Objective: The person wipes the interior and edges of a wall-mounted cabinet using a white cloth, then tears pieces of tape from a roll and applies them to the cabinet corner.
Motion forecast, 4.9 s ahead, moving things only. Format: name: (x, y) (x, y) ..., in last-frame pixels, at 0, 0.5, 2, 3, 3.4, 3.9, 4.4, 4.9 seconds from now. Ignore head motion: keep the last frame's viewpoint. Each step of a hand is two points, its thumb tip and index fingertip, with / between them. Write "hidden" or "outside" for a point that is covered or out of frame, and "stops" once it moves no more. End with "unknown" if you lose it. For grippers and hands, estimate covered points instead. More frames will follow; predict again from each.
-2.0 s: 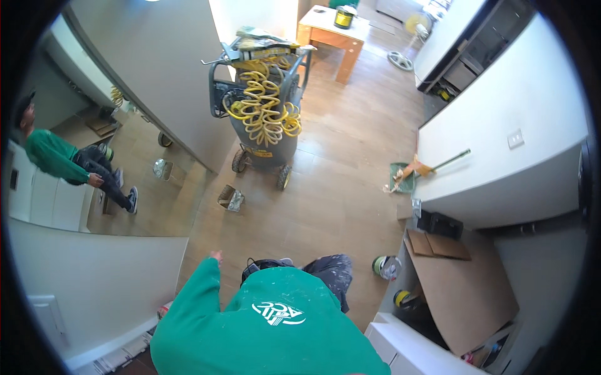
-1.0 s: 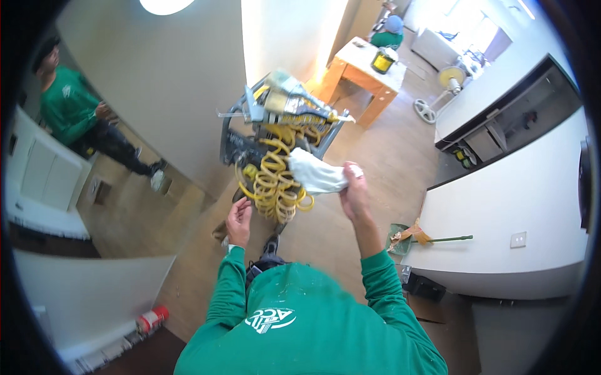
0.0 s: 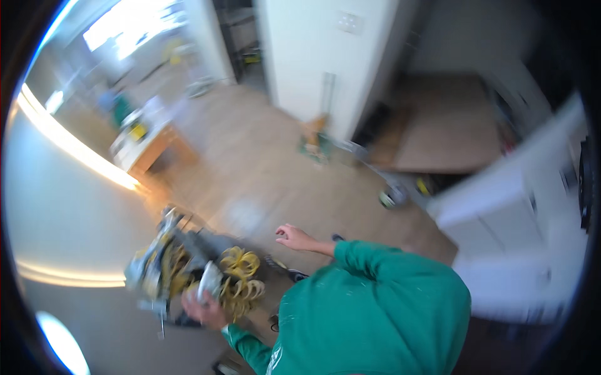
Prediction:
left hand: (203, 292)/(192, 292) (217, 230)/(204, 225) (179, 103)/(177, 107) (137, 67)/(135, 69) (124, 79)/(122, 83) (128, 58)/(127, 59) (141, 47)/(141, 47) (160, 28)/(161, 27)
right hand: (277, 239)/(277, 231) (382, 244)/(385, 248) (269, 110)/(268, 116) (187, 61)/(189, 64) (145, 62)/(147, 64) (161, 56)/(165, 57) (167, 44)/(169, 45) (179, 27)/(180, 29)

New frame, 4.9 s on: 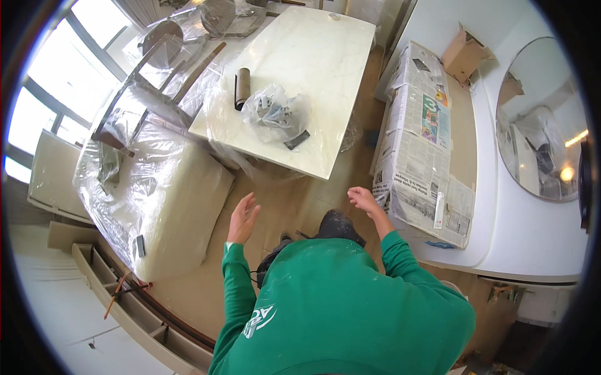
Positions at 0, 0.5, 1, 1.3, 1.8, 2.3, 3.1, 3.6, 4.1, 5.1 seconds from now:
roll of masking tape: (334, 16) (334, 16) (334, 16) (334, 16) (334, 17) (334, 40) (284, 107) (257, 284) outside outside
left hand: (259, 209)/(252, 196) (291, 123)/(282, 116) (327, 106)/(315, 99) (333, 113)/(318, 108) (337, 112)/(321, 111) (330, 97)/(320, 101) (348, 187)/(358, 164) (309, 335)/(300, 315) outside (475, 367)/(469, 369)
right hand: (348, 191)/(348, 191) (355, 124)/(360, 117) (345, 64)/(348, 59) (332, 38)/(335, 33) (332, 28)/(337, 26) (341, 54)/(340, 52) (284, 109)/(275, 98) (250, 275)/(246, 275) outside outside/(468, 372)

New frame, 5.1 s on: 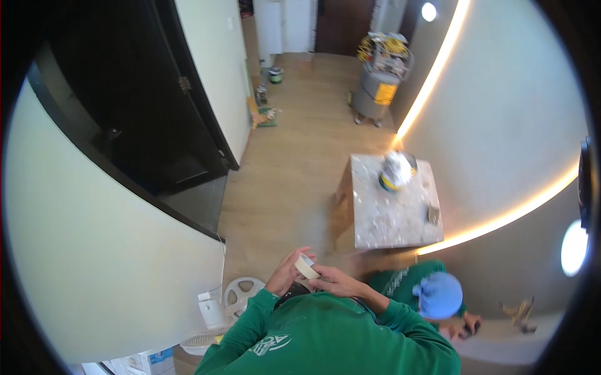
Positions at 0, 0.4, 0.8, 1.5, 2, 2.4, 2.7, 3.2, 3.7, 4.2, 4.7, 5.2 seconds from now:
roll of masking tape: (307, 267) (256, 157) (293, 81) (298, 30) (326, 23) (316, 12) (310, 8) (306, 2) outside (279, 7) (285, 11) (284, 12)
left hand: (295, 251)/(308, 247) (250, 171)/(266, 171) (294, 97)/(303, 104) (288, 43)/(296, 44) (325, 35)/(327, 37) (312, 22)/(314, 22) (307, 18)/(310, 18) (304, 11)/(306, 12) (293, 5)/(293, 6) (277, 10)/(276, 12) (284, 15)/(283, 16) (283, 14)/(281, 16)
right hand: (310, 284)/(303, 275) (263, 181)/(262, 176) (297, 104)/(294, 110) (295, 47)/(295, 46) (322, 37)/(323, 36) (315, 24)/(314, 24) (310, 19)/(308, 19) (306, 13)/(304, 13) (298, 6)/(294, 6) outside stops

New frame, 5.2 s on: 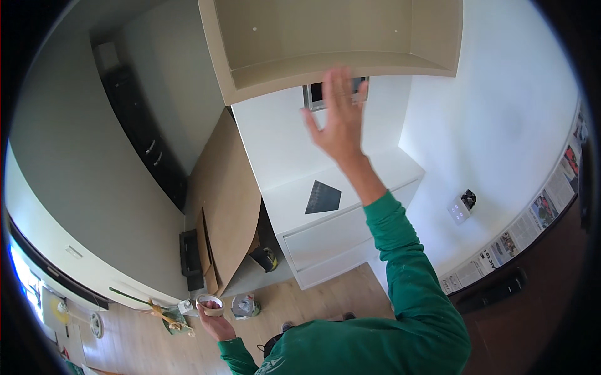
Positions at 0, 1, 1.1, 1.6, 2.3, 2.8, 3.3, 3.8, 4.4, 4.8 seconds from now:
roll of masking tape: (210, 305) (222, 303) (223, 301) (225, 297) (223, 310) (224, 307) (229, 297) (261, 269) (269, 273) (271, 276)
left hand: (196, 307)/(202, 302) (208, 302)/(215, 302) (208, 300)/(216, 299) (211, 296)/(218, 293) (211, 310)/(218, 306) (212, 309)/(217, 303) (226, 299)/(228, 293) (278, 284)/(277, 272) (290, 287)/(282, 278) (291, 287)/(284, 284)
right hand: (306, 110)/(331, 71) (345, 73)/(352, 76) (345, 73)/(351, 76) (342, 73)/(348, 76) (320, 93)/(344, 51) (286, 88)/(287, 35) (319, 130)/(320, 111) (283, 274)/(274, 258) (286, 277)/(283, 271) (287, 276)/(285, 271)

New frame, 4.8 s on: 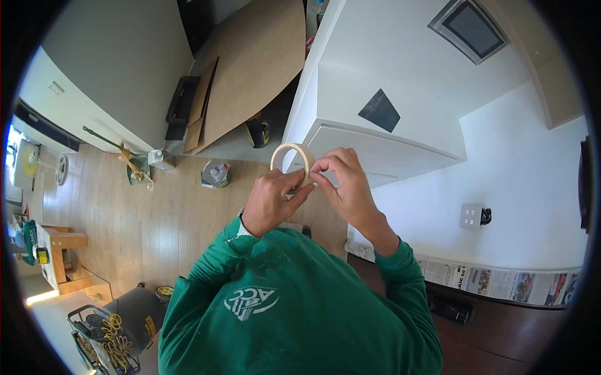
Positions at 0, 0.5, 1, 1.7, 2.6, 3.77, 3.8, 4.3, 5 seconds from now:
roll of masking tape: (293, 166) (293, 168) (305, 171) (290, 172) (303, 165) (322, 112) (319, 113) (321, 28) (384, 85)
left hand: (309, 190)/(302, 182) (307, 195)/(303, 182) (312, 202)/(315, 183) (307, 201)/(302, 190) (318, 191)/(307, 186) (334, 118)/(334, 87) (337, 111)/(337, 84) (366, 8)/(347, 14) (436, 37)/(431, 37)
right hand: (314, 176)/(317, 169) (316, 179)/(317, 169) (328, 189)/(329, 174) (312, 186)/(312, 179) (324, 180)/(326, 171) (362, 111)/(367, 107) (372, 103)/(376, 99) outside (483, 25)/(482, 21)

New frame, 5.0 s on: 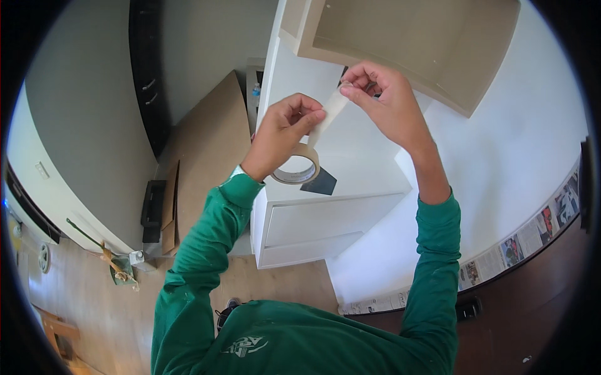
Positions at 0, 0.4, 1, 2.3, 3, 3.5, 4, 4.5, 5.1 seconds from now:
roll of masking tape: (295, 163) (291, 171) (290, 180) (296, 170) (301, 168) (307, 165) stops
torn piece of masking tape: hidden hidden hidden (359, 186) (375, 196) (335, 161) (304, 113) (311, 84) (306, 60)
left hand: (320, 114)/(319, 114) (316, 127)/(313, 125) (314, 143)/(311, 143) (299, 175)/(303, 158) (319, 173)/(332, 149) (332, 165)/(328, 160) (301, 111)/(291, 112) (306, 86)/(297, 85) (300, 61)/(282, 51)
right hand: (345, 88)/(347, 84) (325, 127)/(328, 113) (327, 142)/(328, 140) (364, 189)/(367, 186) (371, 206)/(381, 188) (332, 179)/(344, 154) (315, 115)/(323, 93) (322, 80)/(327, 76) (320, 53)/(326, 56)

